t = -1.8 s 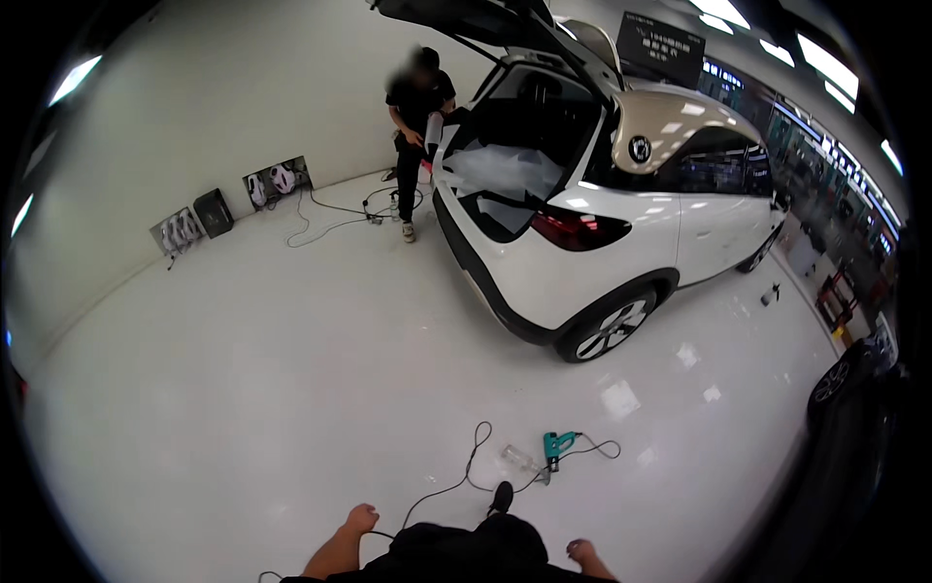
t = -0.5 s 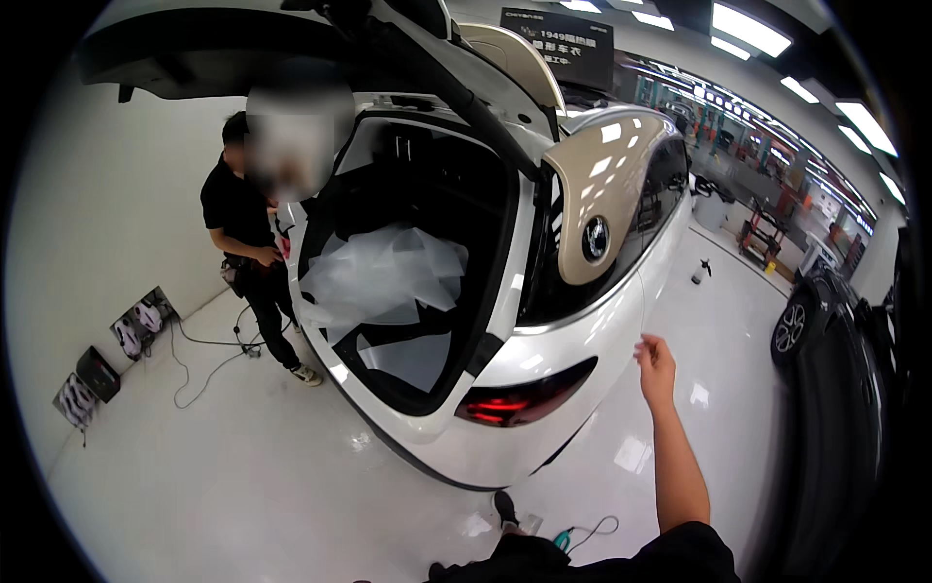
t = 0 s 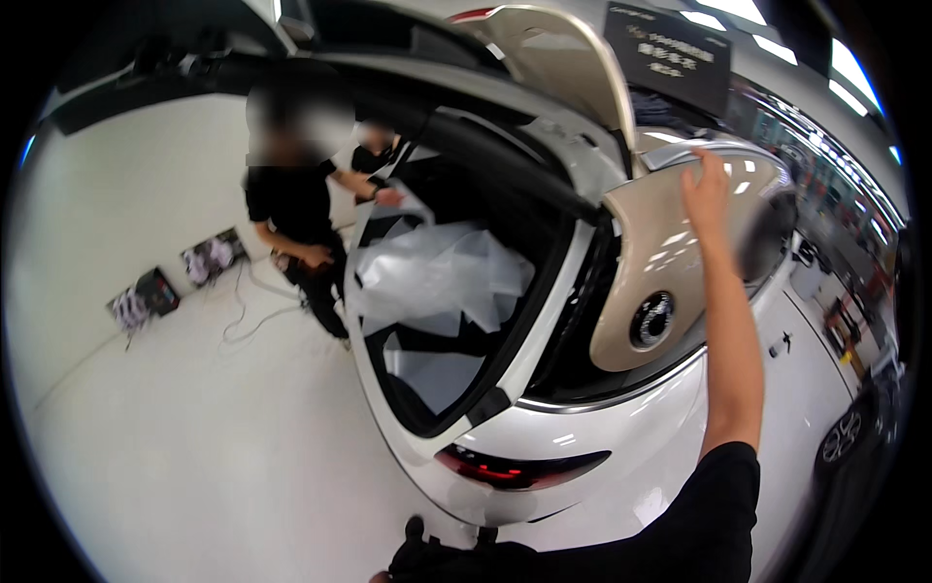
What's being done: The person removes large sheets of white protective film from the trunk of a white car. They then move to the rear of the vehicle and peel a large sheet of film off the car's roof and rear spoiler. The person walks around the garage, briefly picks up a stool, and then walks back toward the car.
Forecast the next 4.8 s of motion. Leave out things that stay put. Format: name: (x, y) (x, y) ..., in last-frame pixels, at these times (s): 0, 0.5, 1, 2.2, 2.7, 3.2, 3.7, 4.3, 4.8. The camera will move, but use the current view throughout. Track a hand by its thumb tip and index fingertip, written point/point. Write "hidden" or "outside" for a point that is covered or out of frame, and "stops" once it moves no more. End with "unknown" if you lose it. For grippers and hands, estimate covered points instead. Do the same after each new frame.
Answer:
left hand: (391, 566)/(394, 567) outside outside (399, 576)/(395, 576) stops
right hand: (687, 166)/(692, 147) (651, 126)/(647, 104) (634, 115)/(640, 99) (657, 122)/(661, 117) (669, 118)/(672, 112) (666, 116)/(669, 111) (664, 116)/(666, 112) (659, 111)/(662, 100) (668, 103)/(670, 95)

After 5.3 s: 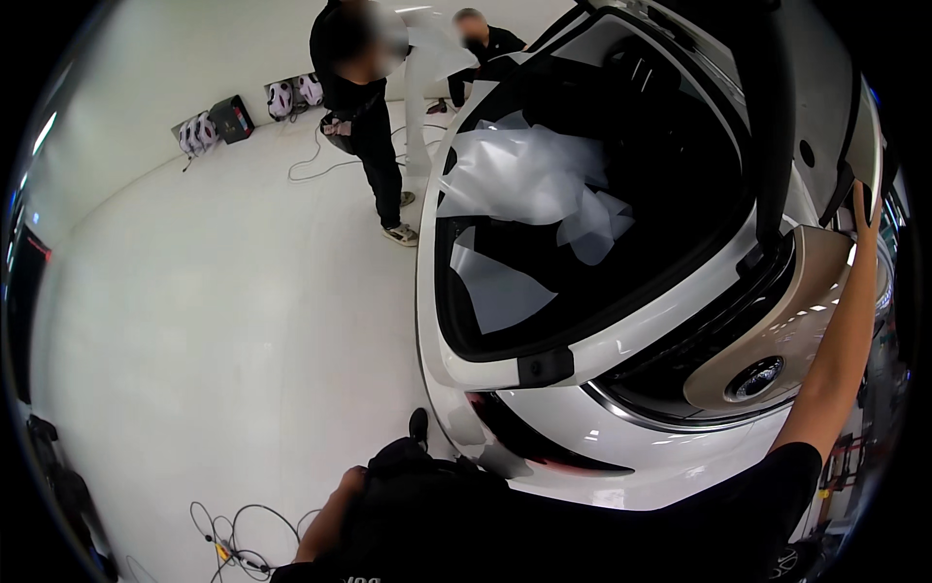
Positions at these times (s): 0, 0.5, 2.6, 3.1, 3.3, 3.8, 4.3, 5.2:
large wide translucent film sheet: (499, 291) (499, 291) (563, 238) (571, 260) (589, 248) (572, 220) stops
narrow curved translucent film piece: hidden hidden hidden (479, 217) (479, 217) (479, 217) (569, 242) (473, 204)
left hand: (373, 471)/(372, 471) (360, 460)/(360, 460) (407, 239)/(411, 243) (434, 220)/(436, 228) (383, 244)/(389, 243) (345, 238)/(347, 238) (374, 237)/(379, 237) (415, 203)/(417, 208)

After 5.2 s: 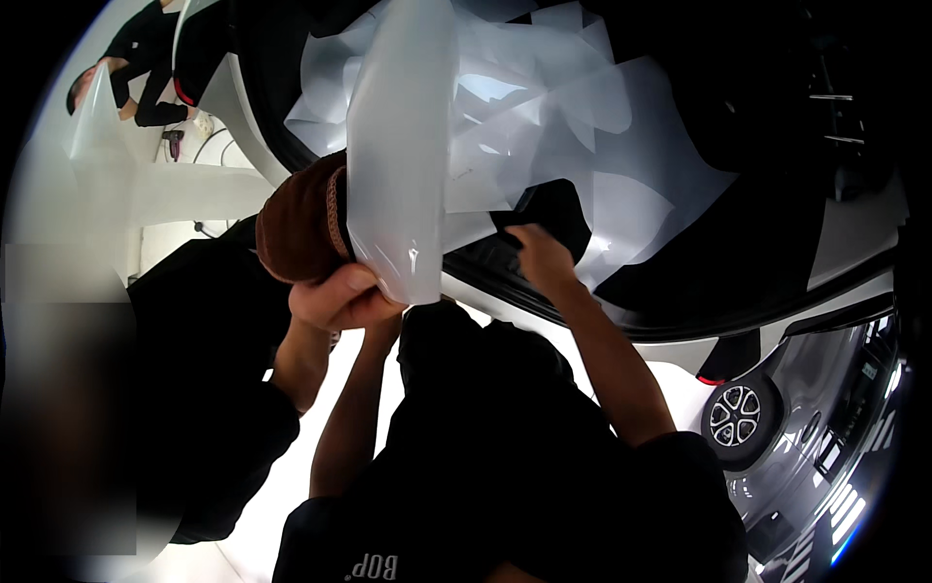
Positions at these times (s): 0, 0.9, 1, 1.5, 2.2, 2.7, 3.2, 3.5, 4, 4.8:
long translucent film sheet with a thin tail: hidden (567, 232) (576, 239) (535, 307) (403, 263) (562, 312) (610, 386) (602, 381) (693, 360) (647, 359)
left hand: (399, 286)/(403, 282) (408, 197)/(431, 190) (401, 196)/(435, 190) (475, 275)/(470, 259) (462, 344)/(455, 311) (390, 386)/(376, 343) (262, 510)/(226, 487) (393, 555)/(368, 513) (736, 514)/(755, 492) (644, 428)/(667, 390)
right hand: (521, 250)/(516, 232) (681, 294)/(680, 270) (685, 325)/(683, 307) (661, 370)/(659, 357) (480, 361)/(510, 270) (691, 283)/(659, 238) (798, 294)/(791, 257) (795, 285)/(799, 255) (705, 301)/(747, 289) (670, 380)/(685, 326)

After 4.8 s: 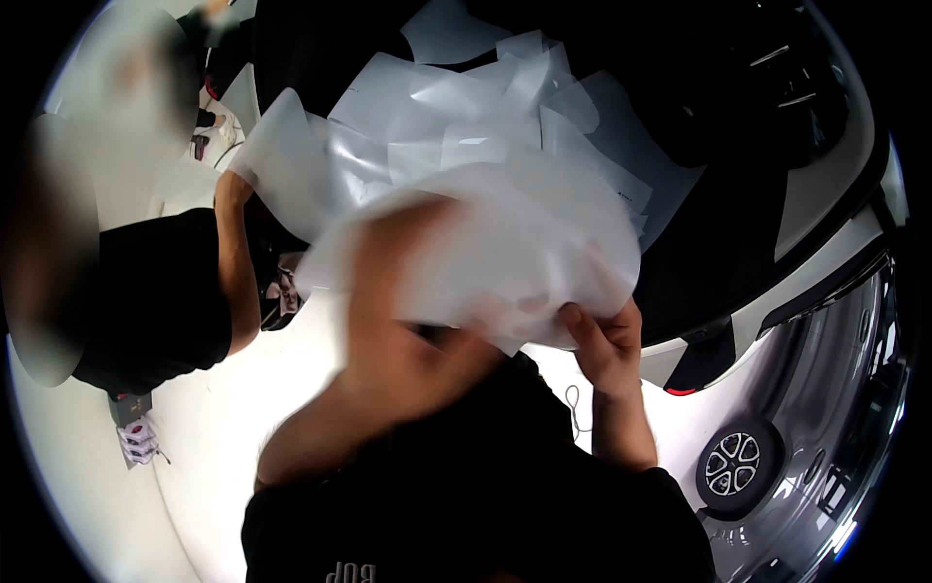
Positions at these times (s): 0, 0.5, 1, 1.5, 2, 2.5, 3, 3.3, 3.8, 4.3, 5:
long translucent film sheet with a thin tail: (502, 248) (487, 192) (520, 156) (554, 195) (556, 188) (577, 146) (551, 150) (551, 154) (525, 216) (525, 188) (539, 283)
left hand: (483, 299)/(461, 210) (377, 274)/(370, 257) (395, 271)/(410, 261) (434, 307)/(440, 292) (407, 356)/(414, 331) (370, 352)/(374, 342) (306, 320)/(301, 318) (285, 332)/(278, 319) (315, 392)/(312, 354) (347, 301)/(360, 311) (386, 234)/(406, 225)
right hand: (571, 313)/(584, 254) (563, 260)/(558, 212) (618, 144)/(616, 142) (724, 111)/(708, 99) (742, 95)/(731, 86) (777, 130)/(767, 108) (765, 138)/(757, 119) (760, 137)/(748, 110) (758, 164)/(748, 148) (721, 229)/(714, 205) (572, 284)/(563, 263)

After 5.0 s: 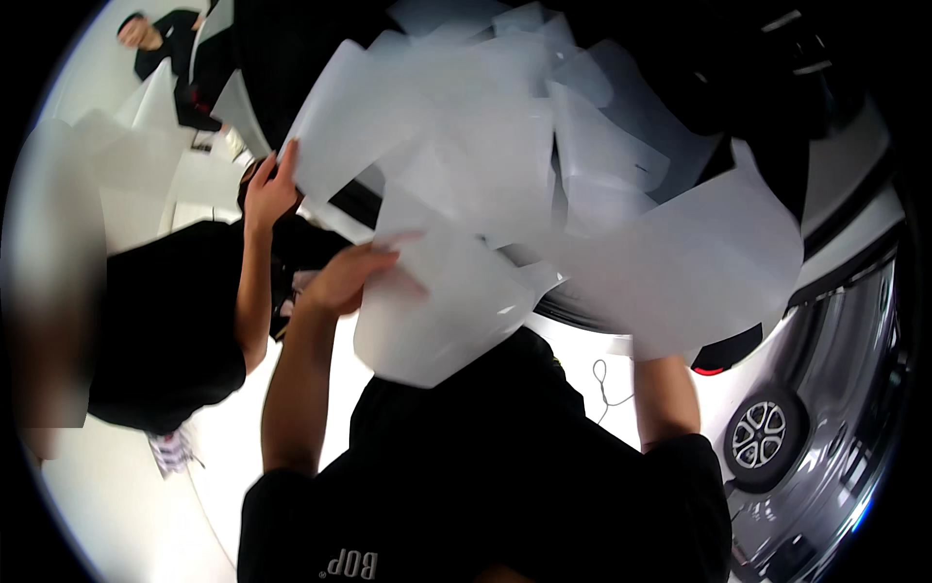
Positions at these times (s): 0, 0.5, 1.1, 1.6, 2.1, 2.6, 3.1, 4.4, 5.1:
long translucent film sheet with a thin tail: (561, 277) (363, 324) (381, 359) (375, 342) (402, 311) (502, 268) (609, 195) (644, 189) (644, 189)
long translucent film sheet with an arched edge: (357, 117) (357, 117) (357, 117) (357, 117) (357, 117) (357, 117) (357, 117) (298, 95) (571, 129)
left hand: (394, 242)/(414, 227) (333, 355)/(347, 342) (348, 382)/(353, 377) (350, 375)/(354, 370) (355, 322)/(358, 307) (502, 252)/(509, 219) (241, 103)/(224, 135) (420, 222)/(405, 156) (317, 184)/(253, 166)
right hand: (596, 275)/(584, 252) (425, 371)/(399, 375) (484, 220)/(506, 164) (415, 34)/outside (210, 143)/(258, 33) (547, 244)/(537, 215) (628, 178)/(629, 135) (421, 191)/(425, 106) (780, 194)/(766, 188)

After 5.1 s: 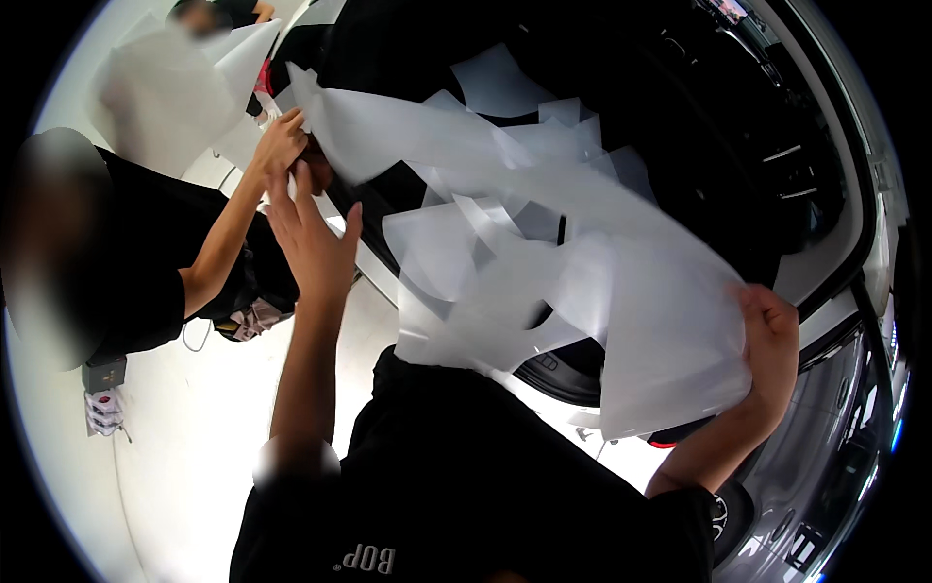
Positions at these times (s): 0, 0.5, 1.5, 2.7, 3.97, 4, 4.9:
long translucent film sheet with an arched edge: (582, 219) (598, 328) (528, 277) (533, 314) (555, 333) (556, 334) (502, 276)
left hand: (354, 206)/(306, 166) (502, 291)/(529, 310) (358, 114)/(371, 107) (250, 59)/(253, 46) (407, 228)/(410, 223) (406, 232)/(409, 226) (361, 230)/(357, 187)
right hand: (746, 292)/(736, 286) (712, 354)/(692, 361) (637, 467)/(622, 427) (683, 434)/(659, 414) (738, 553)/(734, 543) (740, 554)/(735, 544) (762, 544)/(762, 547)

